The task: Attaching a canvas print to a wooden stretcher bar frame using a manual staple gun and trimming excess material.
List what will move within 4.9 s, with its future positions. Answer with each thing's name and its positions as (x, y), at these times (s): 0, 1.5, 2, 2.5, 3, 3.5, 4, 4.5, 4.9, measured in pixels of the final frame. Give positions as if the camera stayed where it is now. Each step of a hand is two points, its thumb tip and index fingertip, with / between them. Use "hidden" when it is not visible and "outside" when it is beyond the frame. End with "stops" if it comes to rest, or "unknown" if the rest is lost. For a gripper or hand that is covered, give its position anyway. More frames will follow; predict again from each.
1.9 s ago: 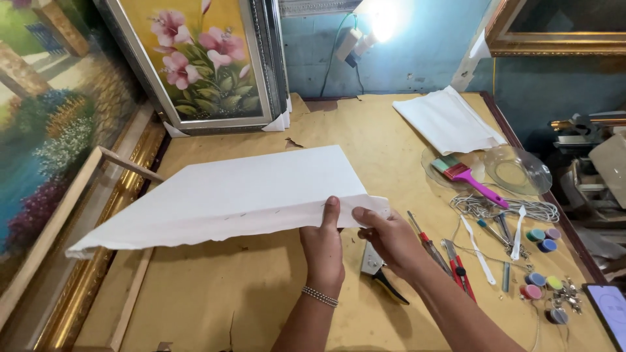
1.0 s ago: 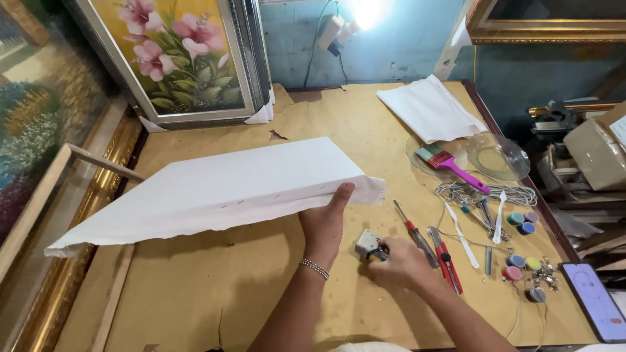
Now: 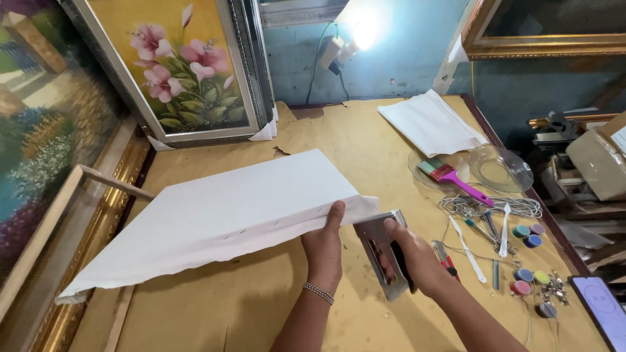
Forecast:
white canvas on wooden stretcher frame: (230, 213) (267, 196) (255, 203) (231, 208) (228, 207) (213, 210) (232, 215) (232, 211) (235, 207)
metal staple gun: (385, 254) (384, 273) (384, 273) (384, 273) (363, 273) (401, 228) (392, 256) (402, 268) (402, 268)
left hand: (340, 202)/(327, 195) (342, 206)/(334, 208) (338, 199)/(339, 202) (372, 196)/(352, 188) (364, 200)/(353, 190) (359, 204)/(348, 186) (353, 205)/(344, 190) (349, 183)/(336, 188) (353, 185)/(332, 182)
right hand: (387, 221)/(385, 266) (359, 216)/(347, 192) (358, 211)/(351, 212) (372, 198)/(365, 206) (357, 302)/(373, 265) (408, 230)/(393, 224) (373, 275)/(391, 253) (378, 209)/(360, 208) (374, 202)/(378, 220)

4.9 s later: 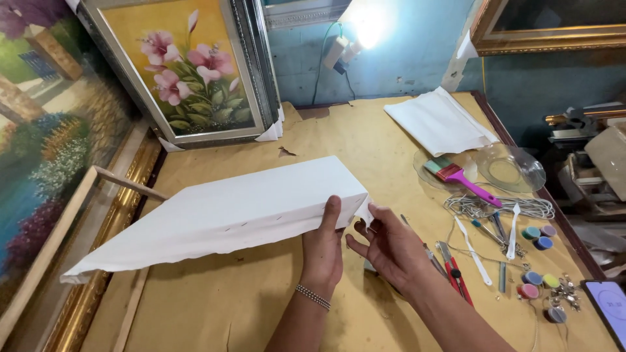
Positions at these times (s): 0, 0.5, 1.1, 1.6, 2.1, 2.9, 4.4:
white canvas on wooden stretcher frame: (230, 210) (226, 211) (223, 216) (225, 219) (220, 214) (217, 213) (206, 205)
left hand: (342, 189)/(326, 185) (341, 183)/(334, 188) (335, 192)/(340, 196) (336, 195)/(345, 201) (365, 223)/(345, 193) (359, 206)/(342, 184) (353, 204)/(344, 182)
right hand: (368, 205)/(371, 223) (367, 207)/(358, 198) (356, 212)/(357, 209) (363, 214)/(357, 214) (348, 209)/(344, 207) (353, 206)/(338, 204) (345, 197)/(340, 194)

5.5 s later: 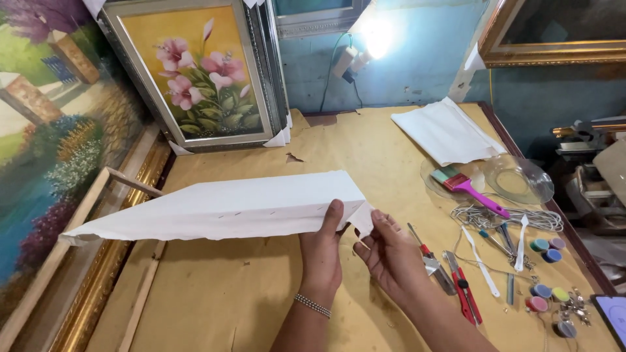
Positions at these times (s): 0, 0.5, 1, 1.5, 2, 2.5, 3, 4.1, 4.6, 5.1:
white canvas on wooden stretcher frame: (230, 206) (237, 207) (235, 208) (233, 206) (224, 203) (227, 204) (227, 205) (224, 204) (216, 204) (207, 206)
left hand: (337, 202)/(322, 186) (347, 203)/(344, 194) (351, 204)/(347, 202) (354, 203)/(348, 201) (347, 201)/(338, 189) (353, 201)/(346, 194) (355, 194)/(337, 189) (350, 190)/(338, 191) (354, 226)/(338, 192) (345, 214)/(333, 192)
right hand: (375, 212)/(373, 215) (360, 213)/(364, 218) (356, 214)/(374, 205) (357, 219)/(365, 211) (361, 228)/(356, 207) (357, 217)/(352, 213) (353, 220)/(356, 223) (345, 214)/(348, 222) (353, 211)/(352, 198) (344, 206)/(335, 206)

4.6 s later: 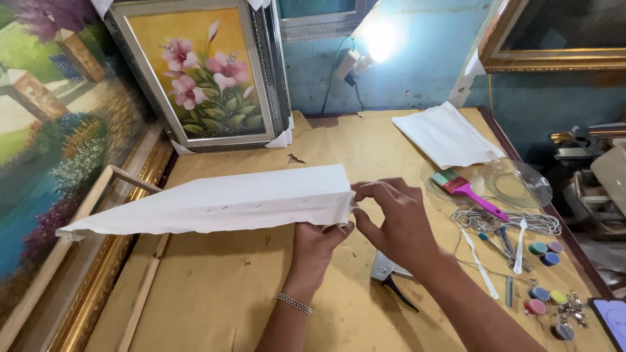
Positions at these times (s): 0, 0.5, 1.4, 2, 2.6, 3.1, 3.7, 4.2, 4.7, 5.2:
white canvas on wooden stretcher frame: (220, 200) (212, 202) (209, 201) (201, 199) (201, 200) (196, 199) (209, 196) (213, 195) (222, 198) (227, 197)
left hand: (356, 225)/(340, 191) (348, 212)/(335, 191) (335, 210)/(332, 196) (326, 212)/(327, 196) (330, 210)/(324, 194) (327, 206)/(322, 190) (324, 214)/(333, 191) (336, 202)/(328, 191) (346, 207)/(335, 194) (341, 205)/(322, 187)
right hand: (355, 210)/(354, 197) (347, 204)/(337, 205) (341, 208)/(329, 206) (337, 206)/(330, 209) (333, 205)/(330, 211) (339, 210)/(326, 208) (349, 209)/(342, 210) (353, 225)/(348, 219) (355, 216)/(356, 217) (360, 217)/(361, 212)

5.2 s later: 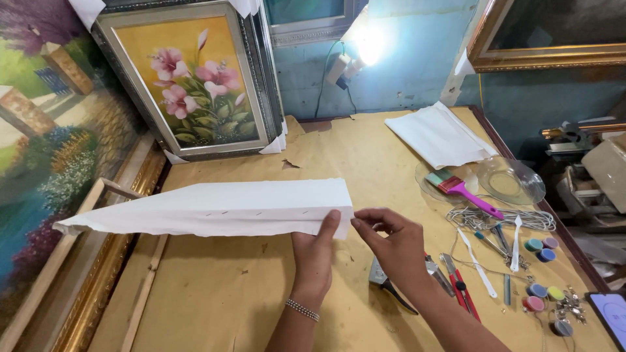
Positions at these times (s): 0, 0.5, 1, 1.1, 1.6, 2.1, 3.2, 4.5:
white canvas on wooden stretcher frame: (220, 208) (218, 209) (218, 208) (218, 208) (226, 207) (234, 204) (284, 198) (276, 205)
metal staple gun: (385, 278) (385, 278) (385, 278) (385, 278) (385, 278) (385, 278) (428, 226) (450, 252)
left hand: (336, 212)/(317, 194) (345, 212)/(325, 194) (345, 208)/(323, 194) (344, 209)/(317, 190) (353, 210)/(332, 193) (370, 208)/(349, 205) (360, 207)/(320, 186) (347, 214)/(325, 194)
right hand: (355, 222)/(356, 217) (352, 214)/(356, 216) (353, 210)/(355, 209) (354, 215)/(354, 212) (361, 218)/(365, 204) (368, 247)/(361, 216) (392, 234)/(367, 236) (437, 218)/(420, 249)

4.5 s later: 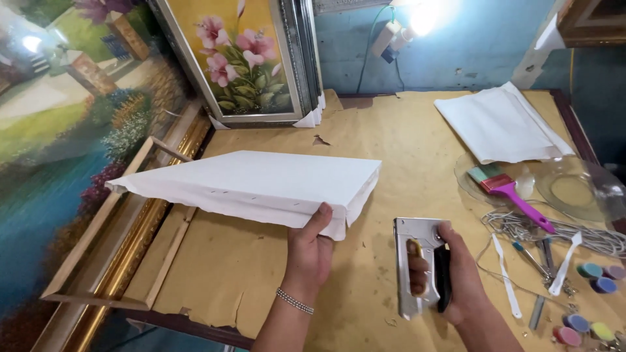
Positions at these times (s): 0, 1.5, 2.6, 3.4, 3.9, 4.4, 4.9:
white canvas on wooden stretcher frame: (259, 186) (226, 183) (223, 172) (219, 170) (221, 176) (224, 178) (226, 180)
metal staple gun: (421, 266) hidden (412, 279) stops
red-handled screwdriver: (353, 274) (353, 274) (351, 225) (336, 222) (429, 193) (340, 185) (336, 189)
left hand: (327, 205)/(316, 180) (331, 196)/(320, 172) (309, 169)/(305, 153) (306, 163)/(305, 149) (304, 172)/(295, 152) (312, 174)/(308, 157) (323, 179)/(320, 165)
right hand: (440, 223)/(414, 253) (358, 210)/(358, 215) (382, 236)/(373, 219) (365, 232)/(360, 218) (474, 178)/(440, 209) (358, 191)/(358, 190) (354, 194)/(356, 200)

